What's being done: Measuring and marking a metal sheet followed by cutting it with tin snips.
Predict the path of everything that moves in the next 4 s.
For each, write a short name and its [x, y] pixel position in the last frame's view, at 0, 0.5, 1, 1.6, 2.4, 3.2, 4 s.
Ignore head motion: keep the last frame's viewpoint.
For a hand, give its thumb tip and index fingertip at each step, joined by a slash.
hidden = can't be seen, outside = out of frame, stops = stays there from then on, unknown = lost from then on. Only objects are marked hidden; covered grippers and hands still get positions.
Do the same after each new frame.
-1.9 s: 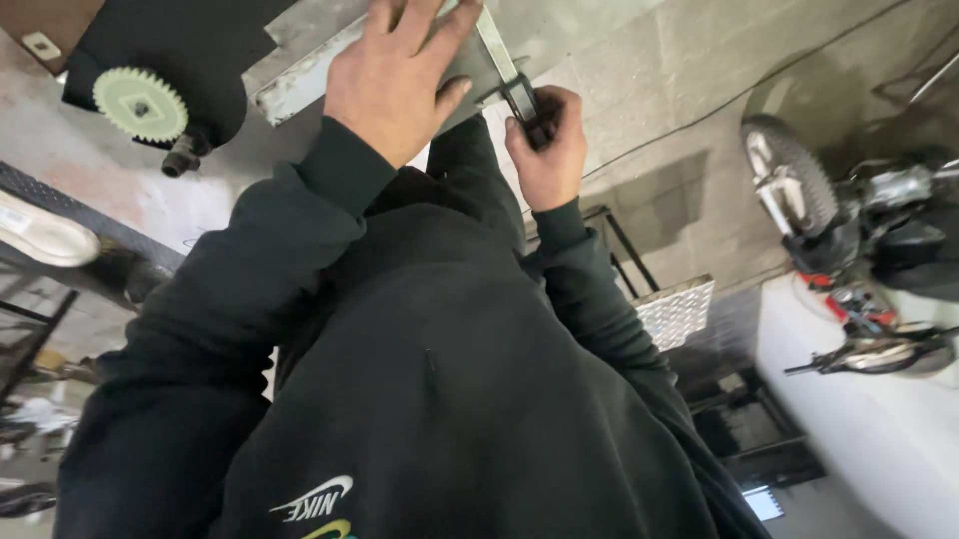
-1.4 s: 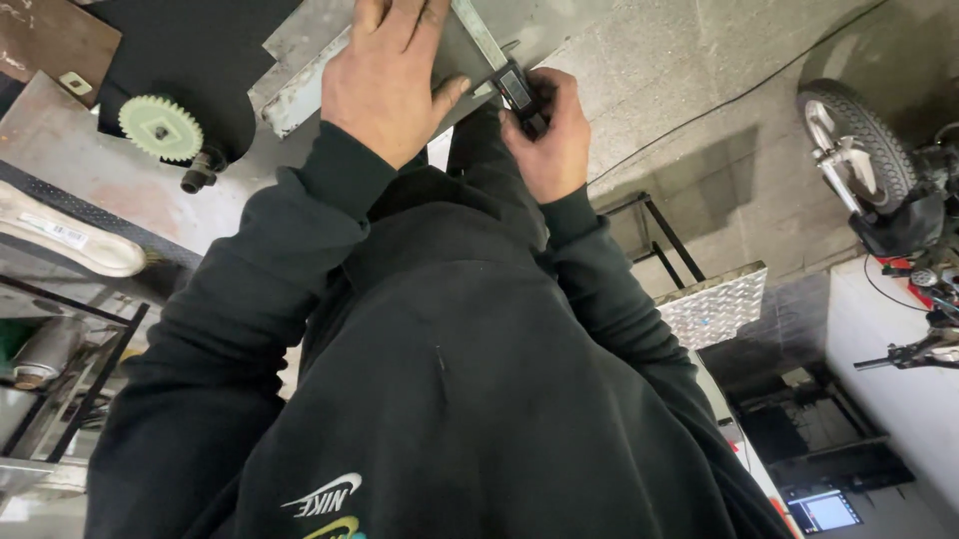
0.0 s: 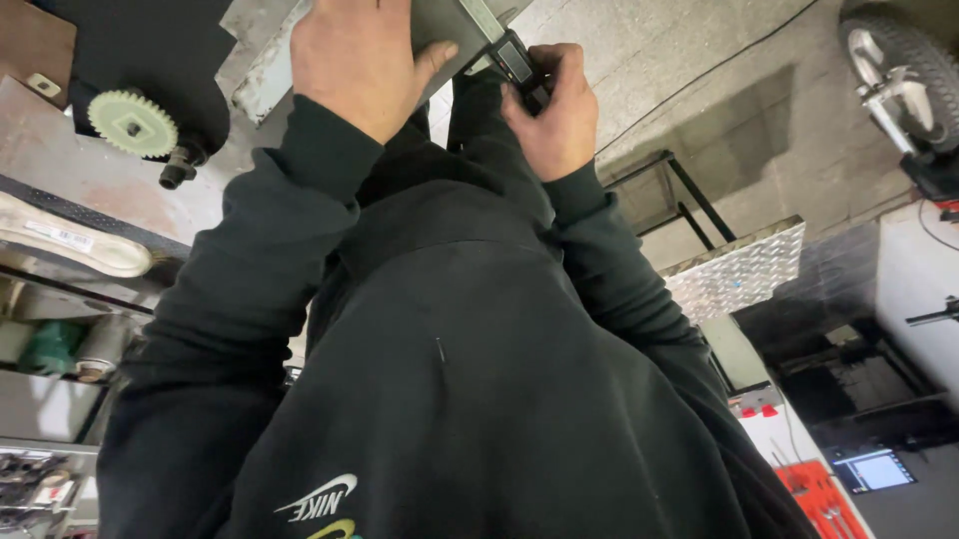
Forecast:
left hand: [444, 50]/outside [445, 48]/[403, 11] [446, 50]/[403, 14] [448, 50]/[406, 14] [456, 50]/outside [460, 49]/outside [453, 46]/outside

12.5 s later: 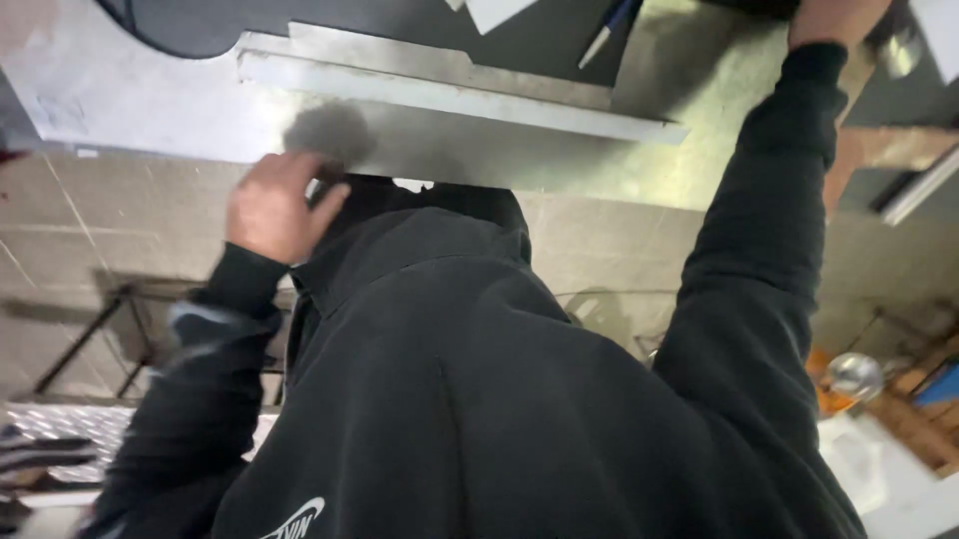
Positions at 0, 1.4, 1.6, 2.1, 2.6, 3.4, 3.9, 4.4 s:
long white metal straightedge: [462, 99] [315, 79] [289, 76] [285, 70] [283, 72] [323, 62] [341, 57] [345, 56]
blue and silver pen: [605, 33] [413, 107] [424, 97] [429, 93] [426, 94] [439, 69] [409, 77] [419, 82]

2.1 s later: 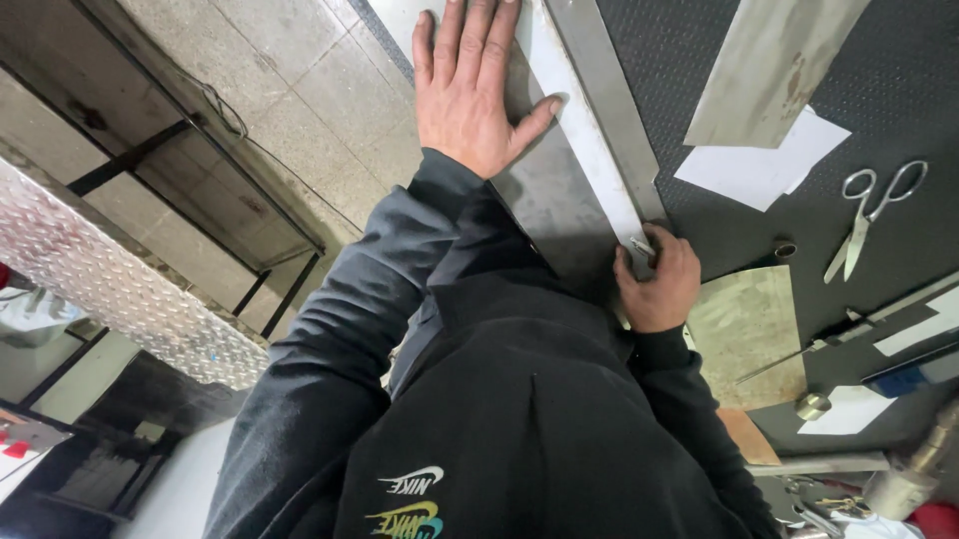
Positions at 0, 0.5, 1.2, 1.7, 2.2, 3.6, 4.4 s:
long white metal straightedge: [578, 120] [573, 116] [612, 154] [625, 165] stops
blue and silver pen: [643, 250] [642, 249] [673, 253] [663, 251] [662, 257] [654, 238] [658, 240]
left hand: [553, 99]/outside [560, 98]/[506, 0] [567, 105]/[523, 29] unknown
right hand: [620, 248]/[645, 230] [619, 249]/[647, 229] [641, 257]/[680, 246] [657, 260]/[676, 224] [659, 267]/[680, 230] [656, 268]/[667, 221] [665, 266]/[671, 218]

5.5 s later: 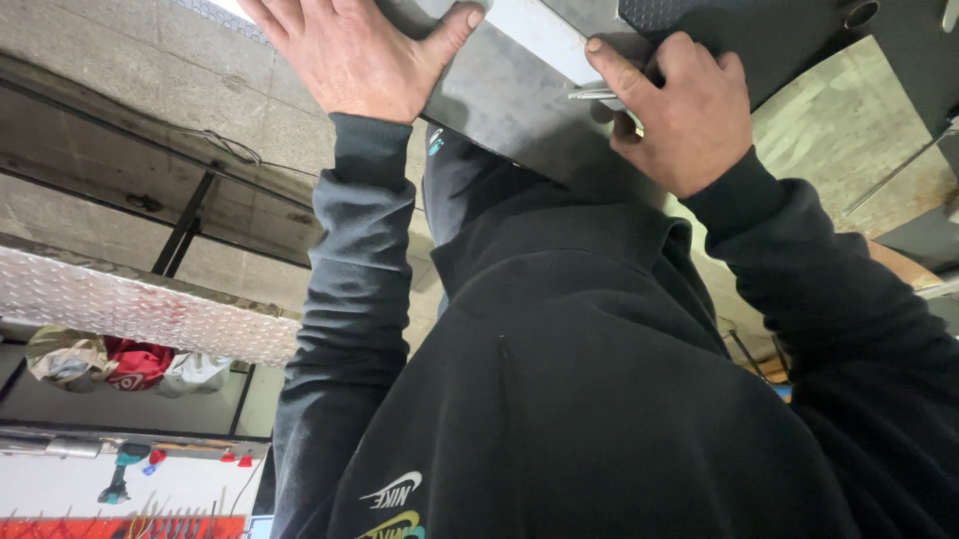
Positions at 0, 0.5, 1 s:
long white metal straightedge: [520, 21] outside outside
right hand: [630, 121]/[603, 57] [613, 132]/[579, 51] [609, 133]/[581, 48]

